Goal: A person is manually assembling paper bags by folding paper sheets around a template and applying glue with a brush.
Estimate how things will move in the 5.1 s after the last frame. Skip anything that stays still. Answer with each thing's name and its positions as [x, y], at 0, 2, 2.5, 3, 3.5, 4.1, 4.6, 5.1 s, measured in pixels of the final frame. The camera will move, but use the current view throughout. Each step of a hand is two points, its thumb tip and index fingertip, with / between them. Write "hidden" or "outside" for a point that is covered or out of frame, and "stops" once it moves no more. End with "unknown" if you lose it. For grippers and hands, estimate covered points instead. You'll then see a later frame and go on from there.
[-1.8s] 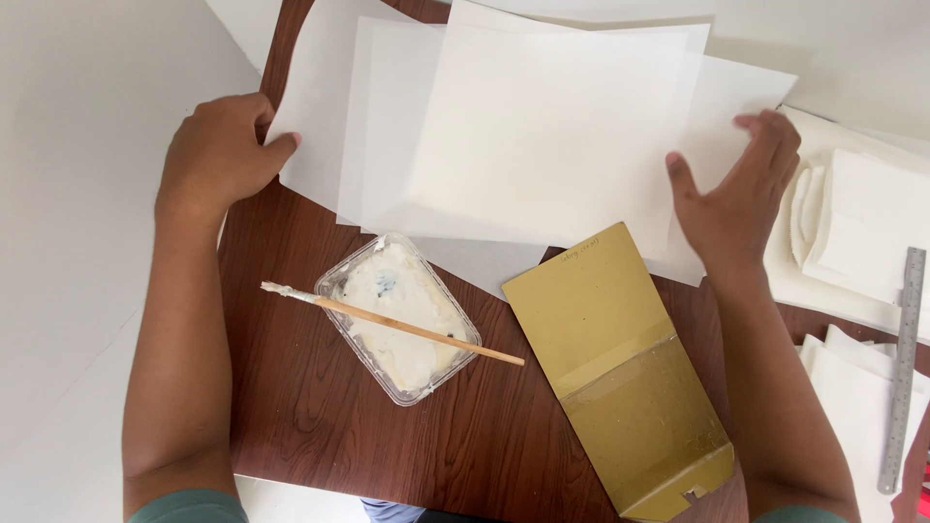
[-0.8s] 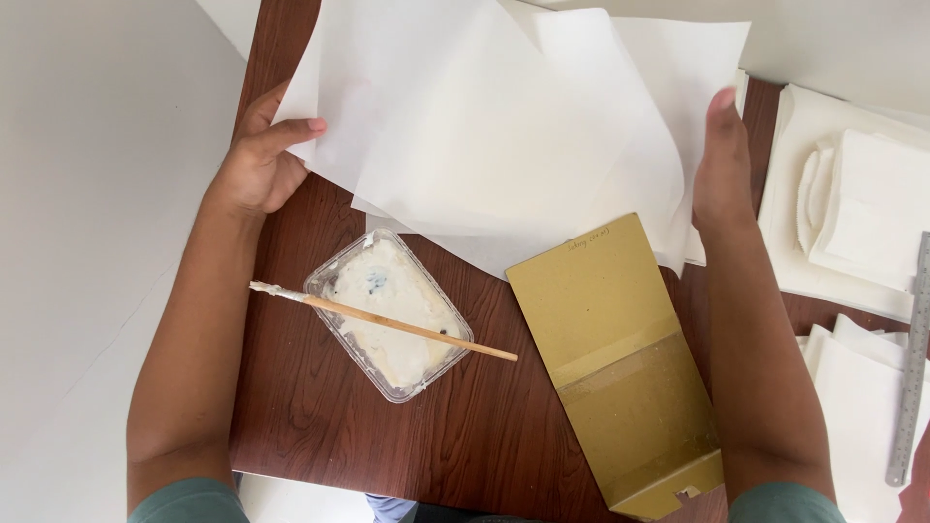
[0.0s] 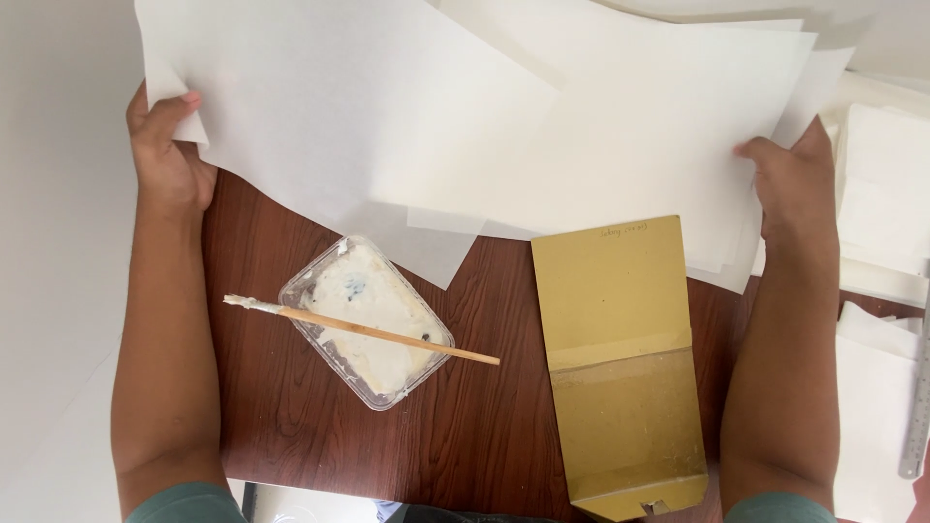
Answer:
yellow cardboard template: [620, 363] [621, 358] [623, 340] [733, 347] outside [693, 389] [643, 377] [628, 383]
single white paper sheet: [341, 123] [301, 423] outside [545, 495] [572, 420] [610, 452] stops
stack of large white paper sheets: [625, 131] [525, 273] stops
clear plastic glue tub: [365, 323] [365, 323] [365, 323] [365, 323] [365, 323] [365, 323] [350, 313] [337, 314]
wooden glue brush: [362, 330] [362, 330] [362, 330] [362, 330] [362, 330] [362, 330] [341, 325] [334, 333]
steel ruler: [920, 378] [920, 378] [920, 378] [920, 378] [920, 378] [920, 378] [920, 378] outside
left hand: [196, 100]/[180, 69] outside outside outside outside/[680, 491] [420, 423]/[410, 421] [332, 403]/[331, 416] [423, 431]/[389, 376]
right hand: [742, 146]/[753, 118] [646, 403]/[703, 343] [665, 397]/[704, 374] [784, 379]/[818, 363] outside [762, 448]/[767, 417] [698, 411]/[733, 384] [925, 346]/[909, 345]

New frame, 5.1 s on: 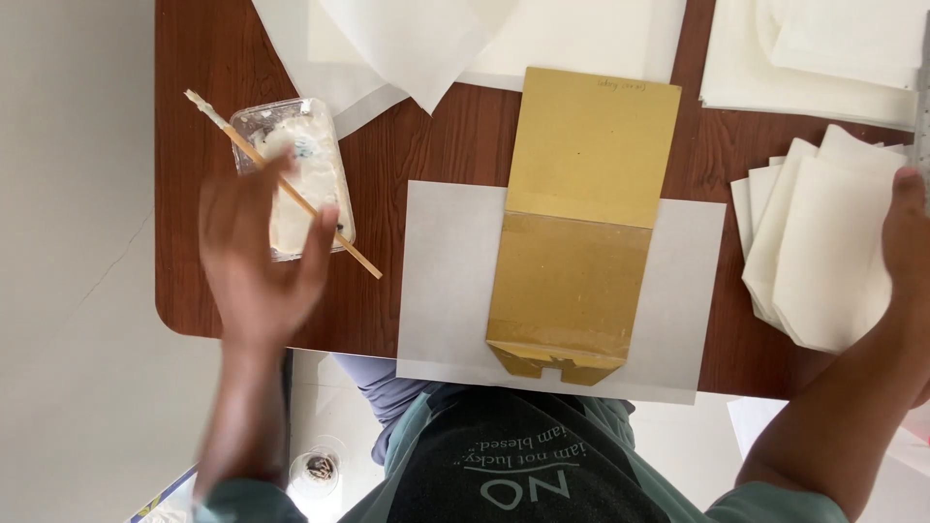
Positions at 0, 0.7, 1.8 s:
stack of large white paper sheets: [487, 36] [501, 1] [516, 3]
steel ruler: [923, 138] outside [916, 108]
left hand: [326, 202]/[292, 153] outside outside
right hand: [911, 166]/[903, 178] [903, 174]/outside [874, 142]/[919, 132]

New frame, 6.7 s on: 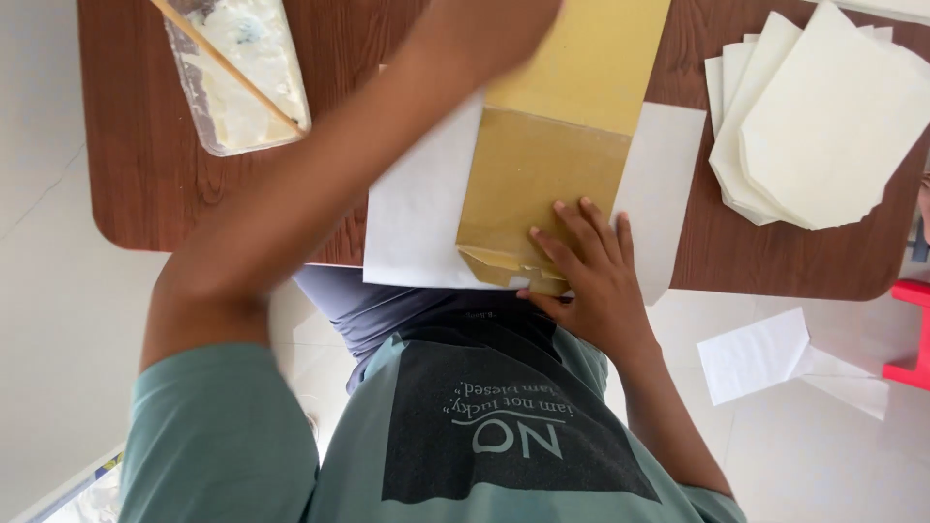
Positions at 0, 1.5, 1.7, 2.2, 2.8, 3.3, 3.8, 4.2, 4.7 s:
yellow cardboard template: [557, 125] [572, 43] [565, 37] [561, 61] [560, 70] [570, 73] stops
single white paper sheet: [530, 196] [510, 144] stops
left hand: [567, 58]/[590, 14] [460, 226]/[457, 200] [464, 229]/[457, 198] [457, 238]/[450, 203] [458, 220]/[443, 154] [459, 217]/[442, 153] [458, 217]/[441, 154] [459, 218]/[440, 154] [432, 193]/[432, 146]
right hand: [521, 293]/[531, 230] [582, 200]/[574, 186] [550, 183]/[559, 161] [539, 215]/[549, 176] [539, 223]/[557, 146] [541, 221]/[555, 158] stops

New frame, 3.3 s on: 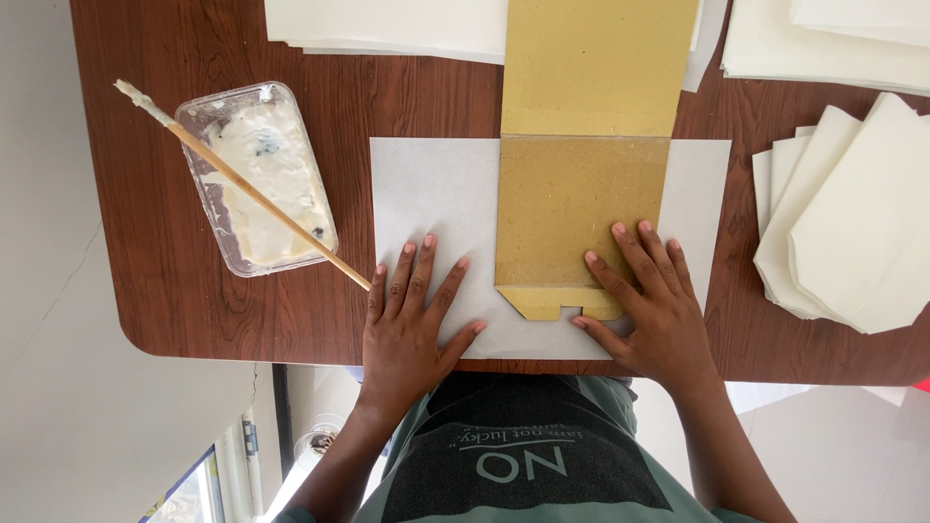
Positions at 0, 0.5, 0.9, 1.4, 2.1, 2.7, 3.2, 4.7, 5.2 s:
single white paper sheet: [545, 250] [545, 250] [545, 250] [545, 250] [545, 250] [551, 248] [596, 257] [605, 252] [606, 252]
left hand: [486, 321]/[467, 259] [485, 321]/[466, 259] [487, 323]/[465, 261] [459, 303]/[457, 256] [444, 332]/[374, 294] [440, 336]/[423, 315] [555, 363]/[563, 357] [589, 374]/[587, 344] [585, 368]/[587, 343]
right hand: [571, 319]/[584, 257] [574, 320]/[584, 267] [574, 321]/[586, 266] [578, 323]/[587, 263] [578, 321]/[593, 265] [580, 321]/[592, 266] [593, 312]/[609, 249] [615, 323]/[603, 283] [618, 323]/[609, 288]

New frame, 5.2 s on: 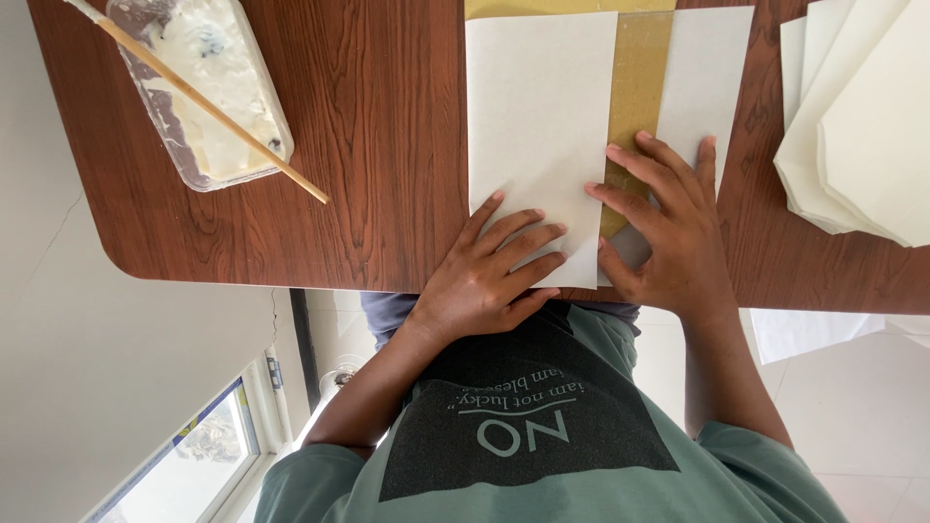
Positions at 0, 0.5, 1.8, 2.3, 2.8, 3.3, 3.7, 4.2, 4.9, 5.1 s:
left hand: [562, 284]/[564, 256] [563, 286]/[564, 258] [564, 283]/[562, 257] [564, 283]/[560, 259] [564, 286]/[561, 261] [564, 283]/[559, 261] [566, 285]/[559, 262] [565, 285]/[560, 261] [543, 221]/[550, 191] [550, 216]/[555, 112]
right hand: [602, 235]/[590, 193] [607, 225]/[594, 193] [610, 224]/[595, 193] [609, 224]/[596, 192] [610, 225]/[597, 195] [608, 223]/[598, 194] [607, 222]/[597, 195] [607, 221]/[597, 194] [675, 181]/[683, 158] [673, 176]/[695, 141]

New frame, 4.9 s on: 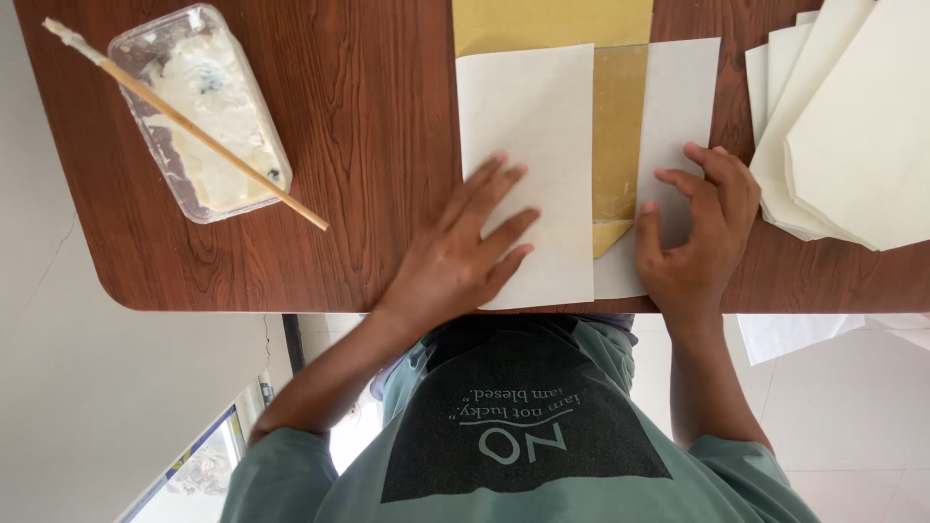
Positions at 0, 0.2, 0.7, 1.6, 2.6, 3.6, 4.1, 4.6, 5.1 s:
single white paper sheet: [574, 176] [575, 177] [575, 177] [575, 177] [575, 177] hidden hidden [529, 186] [529, 189]
left hand: [533, 239]/[539, 211] [540, 233]/[539, 136] [541, 237]/[542, 140] [478, 154]/[522, 123] [564, 167]/[534, 106] unknown
right hand: [654, 197]/[660, 176] [652, 192]/[670, 159] [645, 191]/[654, 156] [493, 308]/[475, 243] [667, 174]/[669, 144] unknown

